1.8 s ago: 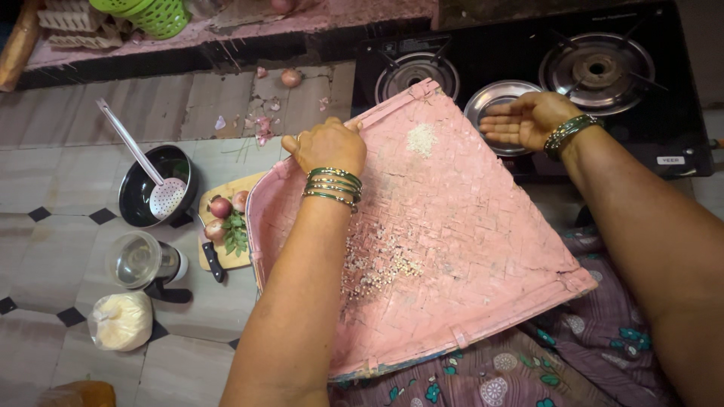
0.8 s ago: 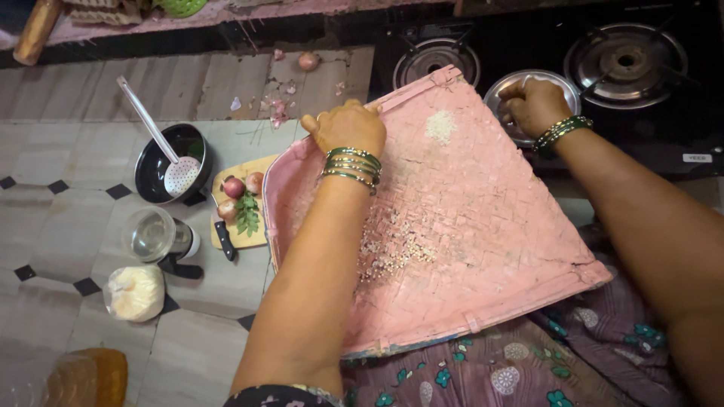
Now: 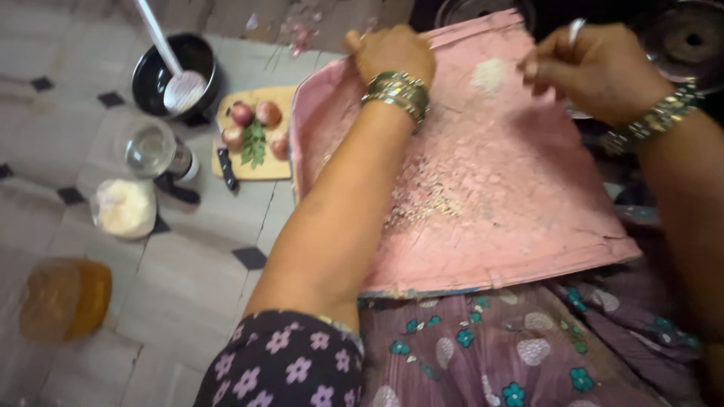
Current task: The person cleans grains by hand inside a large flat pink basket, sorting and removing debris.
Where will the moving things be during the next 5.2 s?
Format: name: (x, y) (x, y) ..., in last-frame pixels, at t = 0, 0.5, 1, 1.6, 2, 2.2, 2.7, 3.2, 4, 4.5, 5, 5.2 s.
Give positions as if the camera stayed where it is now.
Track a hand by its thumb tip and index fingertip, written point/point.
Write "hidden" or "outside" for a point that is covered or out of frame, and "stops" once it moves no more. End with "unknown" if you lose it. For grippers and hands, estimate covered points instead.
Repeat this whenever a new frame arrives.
left hand: (419, 36)/(405, 51) (424, 35)/(405, 49) (422, 32)/(404, 44) (424, 31)/(404, 42) (425, 31)/(404, 44) (424, 32)/(405, 45) (425, 30)/(404, 43) (427, 32)/(405, 44) (431, 34)/(406, 47) stops
right hand: (532, 69)/(530, 66) (524, 151)/(526, 140) (488, 190)/(491, 184) (495, 165)/(499, 160) (582, 72)/(599, 66) (622, 75)/(645, 81) (611, 87)/(623, 84) (615, 82)/(627, 77) (503, 198)/(495, 121) (504, 208)/(500, 134) (470, 243)/(454, 170) (468, 240)/(456, 165)

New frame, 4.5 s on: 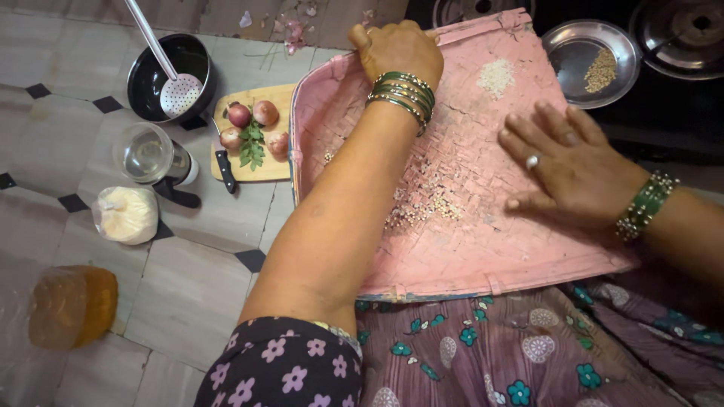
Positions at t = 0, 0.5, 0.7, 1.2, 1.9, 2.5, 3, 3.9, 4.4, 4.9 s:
right hand: (504, 208)/(499, 132) (469, 244)/(453, 169) (468, 241)/(454, 164) (522, 177)/(520, 128) (470, 160)/(486, 160) (456, 188)/(460, 182) (455, 181)/(464, 182) (462, 187)/(476, 186) (461, 189)/(473, 185) (468, 176)/(481, 176)

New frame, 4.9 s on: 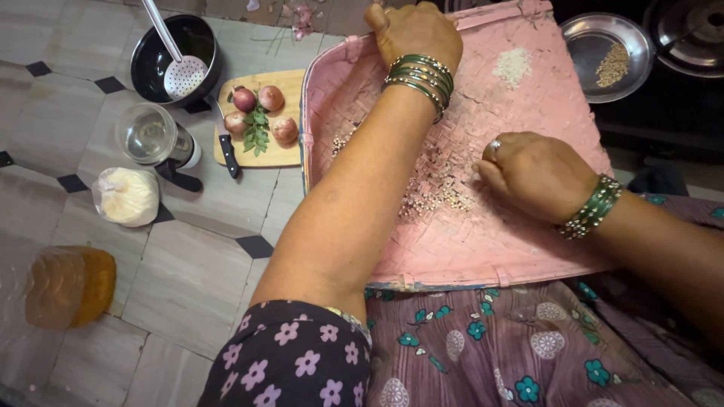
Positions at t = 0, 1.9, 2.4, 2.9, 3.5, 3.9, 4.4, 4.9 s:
left hand: (449, 15)/(422, 23) (444, 18)/(441, 21) (449, 18)/(433, 25) (448, 15)/(428, 25) (445, 15)/(424, 28) (445, 15)/(423, 25) (442, 16)/(420, 26) (446, 17)/(424, 31)
right hand: (482, 168)/(494, 168) (475, 168)/(483, 165) (463, 188)/(473, 186) (461, 183)/(469, 176) (464, 176)/(473, 171) (467, 177)/(478, 171) (508, 137)/(513, 131) (598, 55)/(611, 62)

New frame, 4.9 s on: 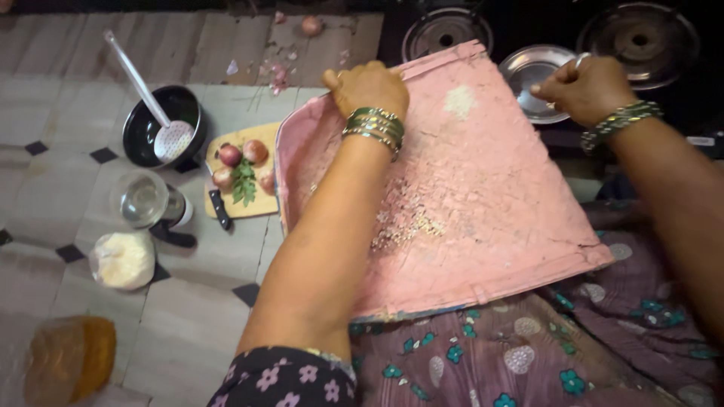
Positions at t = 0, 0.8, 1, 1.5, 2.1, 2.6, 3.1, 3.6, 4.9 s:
left hand: (394, 70)/(378, 83) (392, 75)/(379, 83) (394, 74)/(379, 82) (401, 77)/(383, 81) (400, 79)/(371, 76) (406, 78)/(377, 82) (393, 66)/(364, 81) (392, 70)/(360, 68) (394, 71)/(363, 73)
right hand: (534, 88)/(547, 92) (452, 135)/(448, 131) (429, 167)/(434, 160) (423, 152)/(428, 149) (414, 158)/(422, 157) (539, 62)/(543, 81) (546, 98)/(558, 98) (440, 144)/(434, 137) (460, 205)/(465, 200)

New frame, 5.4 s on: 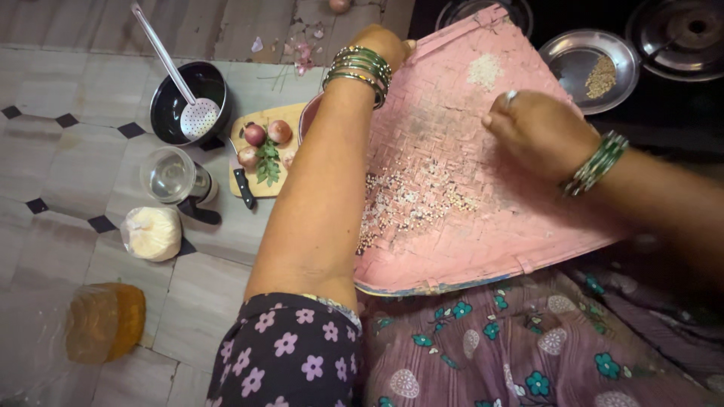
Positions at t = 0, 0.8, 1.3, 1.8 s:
right hand: (487, 118)/(495, 133) (466, 143)/(469, 140) (458, 151)/(463, 145) (459, 156)/(465, 152)

